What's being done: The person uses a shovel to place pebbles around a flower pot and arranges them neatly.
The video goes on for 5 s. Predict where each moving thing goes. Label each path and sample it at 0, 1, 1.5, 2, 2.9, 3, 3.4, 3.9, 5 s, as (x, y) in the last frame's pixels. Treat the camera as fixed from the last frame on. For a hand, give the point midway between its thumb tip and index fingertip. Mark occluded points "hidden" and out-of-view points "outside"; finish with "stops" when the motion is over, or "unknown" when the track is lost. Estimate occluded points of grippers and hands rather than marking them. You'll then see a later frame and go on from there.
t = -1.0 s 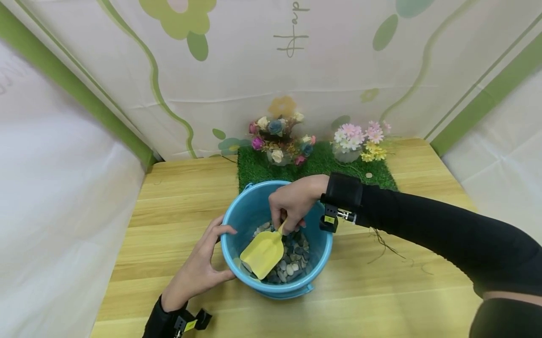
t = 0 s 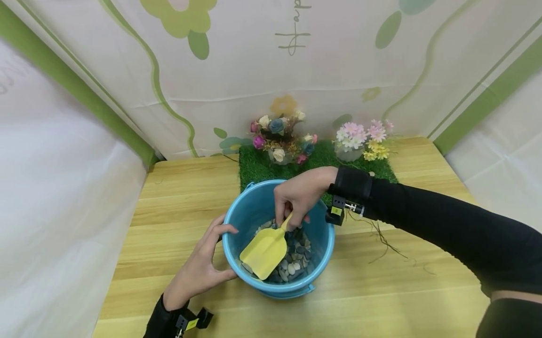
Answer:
yellow toy shovel: (270, 246) (270, 246) (277, 242) (310, 207) (372, 180) (375, 180) (382, 178) (400, 177) (388, 177)
gray oval pebble: (248, 268) (256, 265) (263, 259) (289, 218) (348, 180) (351, 179) (360, 176) (378, 174) (365, 178)
right hand: (285, 232) (284, 231) (297, 225) (334, 202) (396, 185) (398, 185) (405, 184) (420, 182) (404, 184)

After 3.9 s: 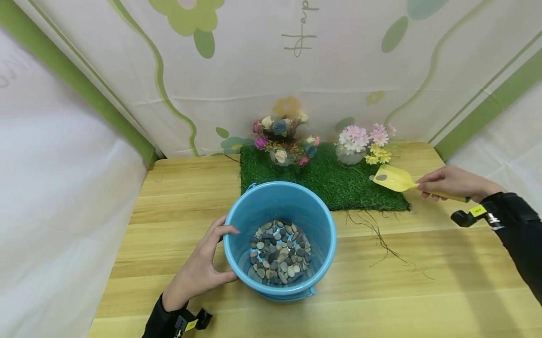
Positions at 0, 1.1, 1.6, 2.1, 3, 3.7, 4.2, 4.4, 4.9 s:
yellow toy shovel: (401, 181) (390, 181) (388, 178) (394, 179) (360, 175) (285, 213) (279, 228) (278, 232) (280, 237)
gray oval pebble: (381, 177) (368, 181) stops
right hand: (422, 187) (406, 188) (405, 185) (415, 183) (393, 174) (301, 208) (295, 216) (291, 222) (292, 225)

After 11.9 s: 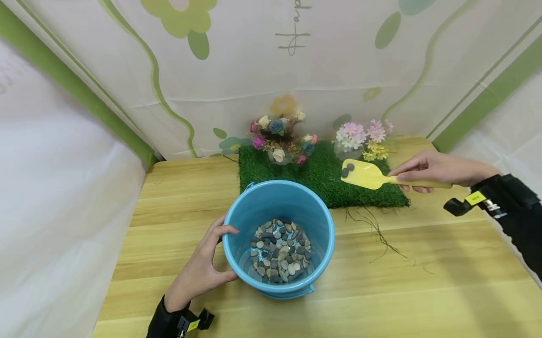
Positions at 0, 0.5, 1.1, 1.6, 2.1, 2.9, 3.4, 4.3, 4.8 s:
yellow toy shovel: (375, 177) (381, 188) (381, 191) (381, 189) (380, 187) (374, 169) (327, 173) (274, 218) (275, 236)
pair of dark gray pebbles: (347, 170) (359, 178) (359, 181) (359, 181) (352, 178) stops
right hand: (400, 180) (404, 190) (402, 194) (398, 192) (394, 189) (401, 172) (354, 177) (288, 217) (293, 232)

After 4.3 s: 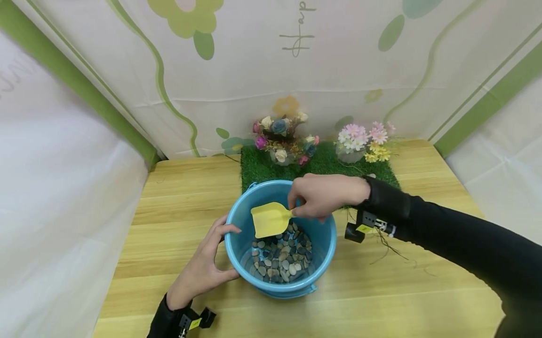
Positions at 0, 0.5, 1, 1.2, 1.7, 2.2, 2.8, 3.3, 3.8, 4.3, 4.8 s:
yellow toy shovel: (276, 218) (277, 235) (278, 241) (276, 243) (273, 245) (271, 242) (270, 243) (270, 246) stops
right hand: (290, 217) (295, 232) (291, 238) (290, 240) (286, 242) (285, 233) (286, 233) (286, 239) (285, 239) (285, 234) (284, 235)

